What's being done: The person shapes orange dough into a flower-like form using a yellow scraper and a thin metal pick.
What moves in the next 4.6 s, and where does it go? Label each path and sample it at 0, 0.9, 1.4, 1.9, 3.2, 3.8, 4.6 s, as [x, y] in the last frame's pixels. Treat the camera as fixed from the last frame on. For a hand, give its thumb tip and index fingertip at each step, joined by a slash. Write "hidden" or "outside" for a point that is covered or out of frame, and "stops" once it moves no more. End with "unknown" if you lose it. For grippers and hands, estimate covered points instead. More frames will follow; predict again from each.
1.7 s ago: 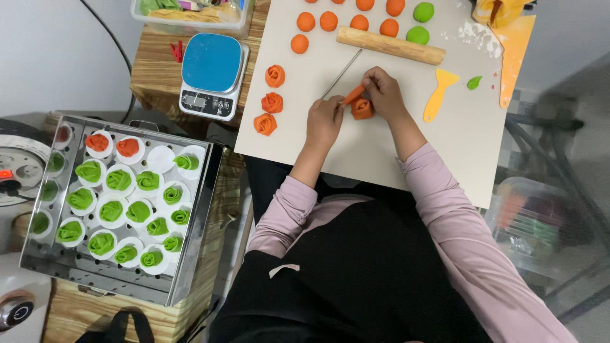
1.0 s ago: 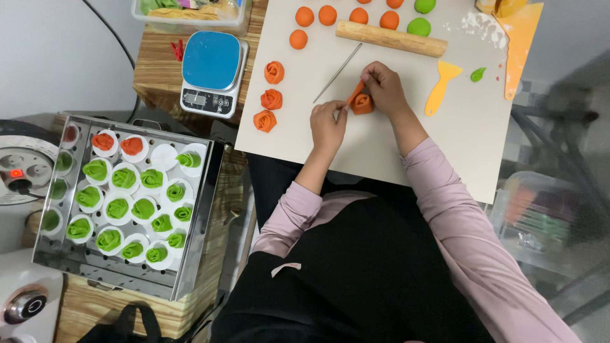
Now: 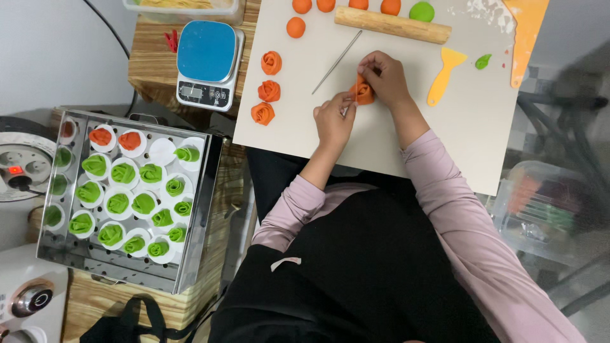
left hand: [354, 105]/[354, 98] [353, 107]/[353, 101] [350, 107]/[353, 100] [352, 106]/[350, 96] [356, 101]/[352, 85] [356, 102]/[352, 93] [356, 103]/[350, 88]
right hand: [361, 69]/[362, 69] [363, 73]/[362, 69] [366, 78]/[362, 75] [358, 74]/[358, 69] [364, 75]/[360, 70] [374, 79]/[359, 78] [380, 78]/[360, 78]

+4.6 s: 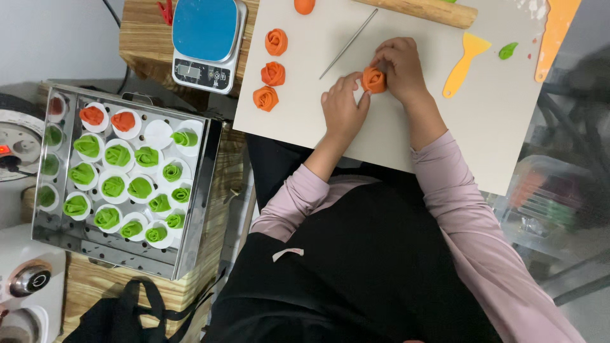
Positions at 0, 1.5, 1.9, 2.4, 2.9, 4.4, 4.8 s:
orange dough rose: [374, 80] [376, 93] stops
thin metal pick: [349, 44] [346, 42] [355, 54] [410, 6] [410, 22] [404, 35] [390, 37]
left hand: [367, 93]/[362, 77] [336, 78]/[341, 57] [331, 78]/[343, 62] [362, 68]/[354, 48] [372, 82]/[363, 62] [355, 91]/[358, 68] [354, 76]/[353, 75]
right hand: [394, 66]/[373, 65] [370, 33]/[353, 30] [371, 31]/[370, 35] [400, 14]/[399, 19] [382, 42]/[387, 38] [374, 45]/[379, 48] [366, 47]/[371, 51]

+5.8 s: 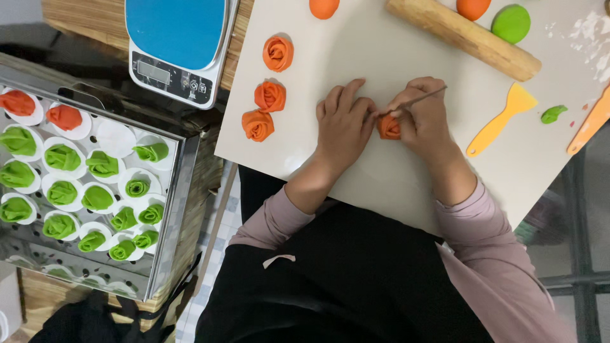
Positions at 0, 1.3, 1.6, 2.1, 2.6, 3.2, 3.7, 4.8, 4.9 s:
thin metal pick: [413, 101] [433, 91] [442, 94] [441, 92] [478, 103] [426, 110] [432, 109] stops
small yellow scraper with handle: [500, 120] [500, 120] [500, 120] [500, 120] [500, 120] [500, 120] [489, 115] [418, 70] [408, 69]
left hand: [376, 113]/[369, 113] [376, 125]/[376, 119] [376, 126]/[383, 112] [378, 134]/[383, 117] [378, 144]/[380, 130] [373, 139]/[375, 138] [366, 156]/[375, 132] [369, 135]/[371, 131] [369, 134]/[372, 131]
right hand: [387, 104]/[390, 113] [405, 104]/[406, 103] [414, 104]/[413, 103] [417, 105]/[416, 101] [443, 109]/[445, 102] [446, 130]/[446, 129] [464, 166]/[493, 156] [423, 95]/[431, 101] [409, 90]/[423, 96]

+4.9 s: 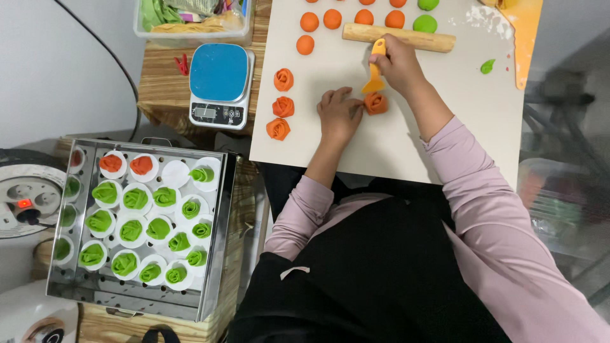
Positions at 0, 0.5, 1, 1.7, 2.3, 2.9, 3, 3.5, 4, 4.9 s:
small yellow scraper with handle: [376, 67] [358, 79] [345, 89] [389, 87] [381, 134] [404, 140] [418, 138] [421, 130] [422, 119] [396, 120]
left hand: [360, 107]/[362, 106] [344, 101]/[348, 97] [333, 101]/[338, 93] [332, 97]/[336, 88] [357, 91]/[369, 75] [347, 85]/[359, 72] [345, 85]/[357, 71] [328, 91]/[332, 82] [338, 115]/[337, 100] [339, 115]/[341, 101]
right hand: [373, 57]/[383, 58] [350, 83]/[361, 72] [355, 91]/[350, 96] [392, 89]/[386, 81] [383, 146]/[378, 144] [410, 150]/[403, 147] [419, 150]/[416, 142] [419, 144]/[422, 134] [433, 136]/[425, 122] [400, 126]/[399, 123]

